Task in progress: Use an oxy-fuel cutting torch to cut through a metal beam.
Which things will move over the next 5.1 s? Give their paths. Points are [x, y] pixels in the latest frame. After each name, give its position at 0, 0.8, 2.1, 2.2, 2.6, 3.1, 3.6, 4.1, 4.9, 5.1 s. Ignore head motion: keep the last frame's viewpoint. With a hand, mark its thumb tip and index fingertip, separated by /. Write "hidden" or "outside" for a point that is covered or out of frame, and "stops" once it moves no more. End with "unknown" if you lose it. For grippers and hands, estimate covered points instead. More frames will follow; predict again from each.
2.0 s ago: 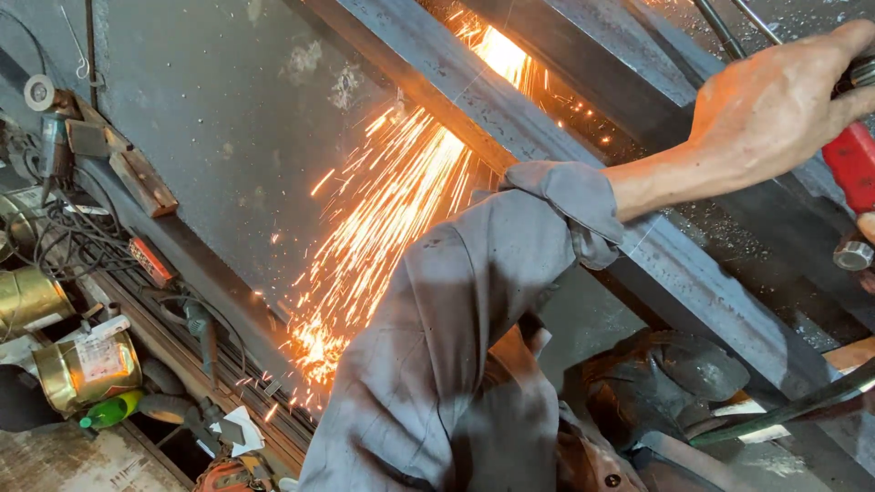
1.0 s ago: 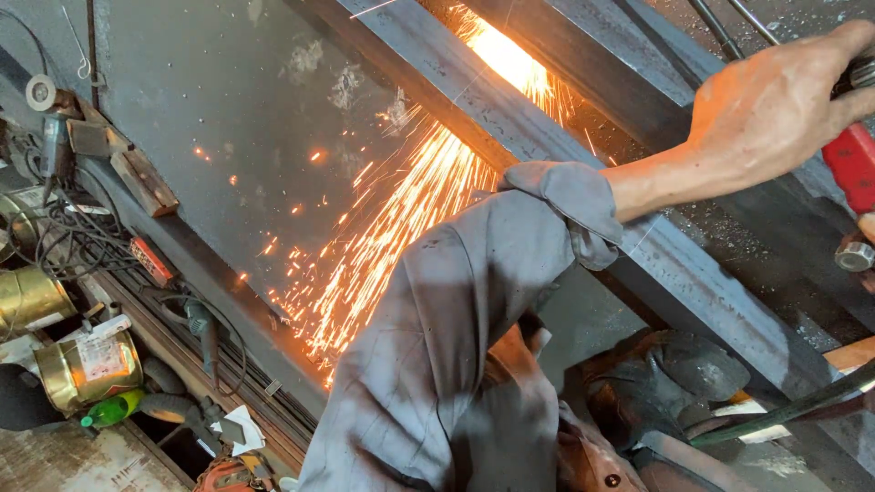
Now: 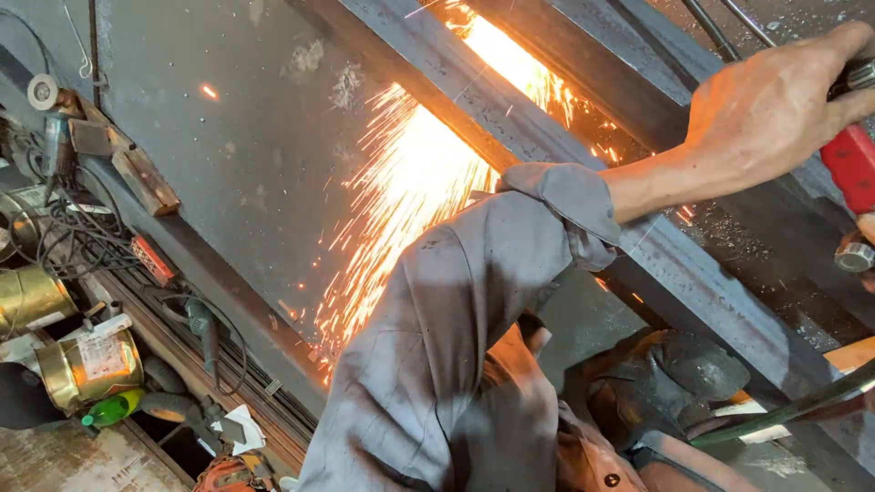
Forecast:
oxy-fuel cutting torch with red handle: [848, 152] [845, 156] [835, 150] [835, 152] [834, 154] [831, 156] [827, 162] [826, 165] [822, 170] [833, 172]
left hand: outside/[866, 47] outside/[867, 48] [868, 94]/[855, 48] [867, 95]/[853, 47] [865, 97]/[856, 42] [860, 101]/[855, 41] [859, 108]/[857, 45] [853, 114]/[851, 52] [848, 119]/[846, 63] [848, 117]/[847, 76]
right hand: [752, 344]/[741, 326] [731, 352]/[717, 329] [638, 322]/[624, 300] [628, 272]/[614, 252] [539, 240]/[522, 217] [534, 246]/[504, 217] [530, 238]/[507, 220] [554, 265]/[540, 260] [509, 209]/[503, 223] [512, 199]/[509, 212]

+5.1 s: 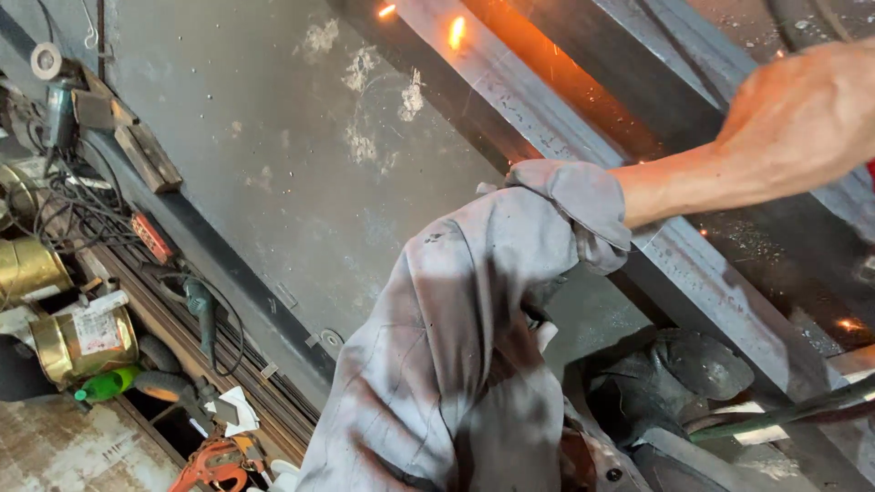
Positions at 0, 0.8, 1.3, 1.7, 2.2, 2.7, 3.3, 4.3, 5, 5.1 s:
oxy-fuel cutting torch with red handle: [870, 167] [727, 242] [656, 230] [652, 243] [670, 247] [683, 244] [681, 239] [684, 233] stops
left hand: outside [676, 246]/[648, 209] [628, 206]/[631, 209] [628, 226]/[637, 228] [650, 228]/[636, 233] [657, 236]/[636, 257] [657, 245]/[625, 244] [656, 239]/[633, 234] [660, 238]/[627, 243] [660, 238]/[626, 245]
right hand: [529, 182]/[524, 196] [770, 313]/[781, 279] [702, 289]/[734, 256] [703, 310]/[730, 277] [716, 316]/[749, 286] [724, 306]/[759, 280] [724, 303]/[758, 270] [731, 299]/[762, 274] [735, 301]/[768, 277] [734, 301]/[769, 278]

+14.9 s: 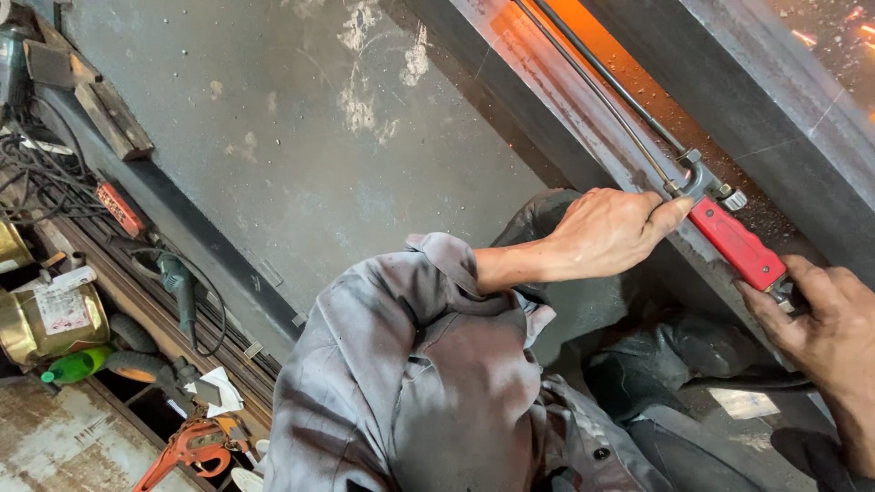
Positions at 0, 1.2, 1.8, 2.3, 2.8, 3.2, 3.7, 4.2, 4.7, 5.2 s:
oxy-fuel cutting torch with red handle: [711, 217] [712, 219] [711, 220] [711, 220] [712, 220] [714, 220] [715, 221] [716, 223] [716, 225] [741, 235]
left hand: [686, 209]/[646, 233] [686, 209]/[652, 230] [686, 211]/[649, 231] [686, 211]/[653, 232] [687, 211]/[649, 233] [689, 213]/[650, 232] [691, 213]/[654, 234] [691, 214]/[655, 234] [693, 214]/[652, 237] [739, 267]/[691, 222]
right hand: [748, 290]/[783, 268] [747, 291]/[783, 271] [746, 293]/[786, 275] [744, 292]/[783, 275] [745, 294]/[785, 276] [745, 292]/[785, 278] [746, 293]/[788, 279] [745, 293]/[787, 274] [746, 296]/[789, 282] [746, 308]/[761, 282]

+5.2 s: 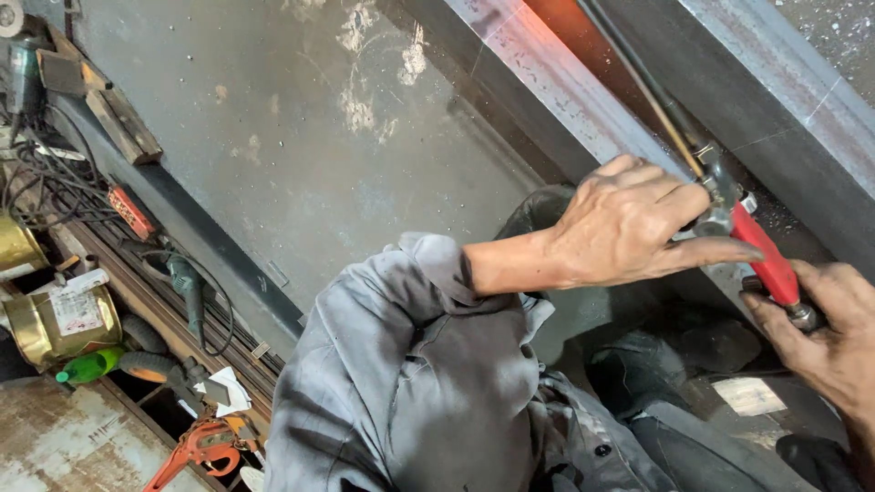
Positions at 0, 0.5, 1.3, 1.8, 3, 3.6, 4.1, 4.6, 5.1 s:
oxy-fuel cutting torch with red handle: [746, 230] [748, 244] [762, 220] [762, 219] [756, 218] [757, 221] stops
left hand: [740, 265]/[692, 219] [757, 224]/[757, 177] [787, 187]/[794, 140] [793, 181]/[795, 133] [786, 182]/[794, 128] [785, 186]/[797, 129] [788, 186]/[790, 142] stops
right hand: [752, 302]/[769, 276] [742, 314]/[742, 283] [780, 280]/[755, 269] [787, 275]/[749, 269] [780, 277]/[745, 273] stops

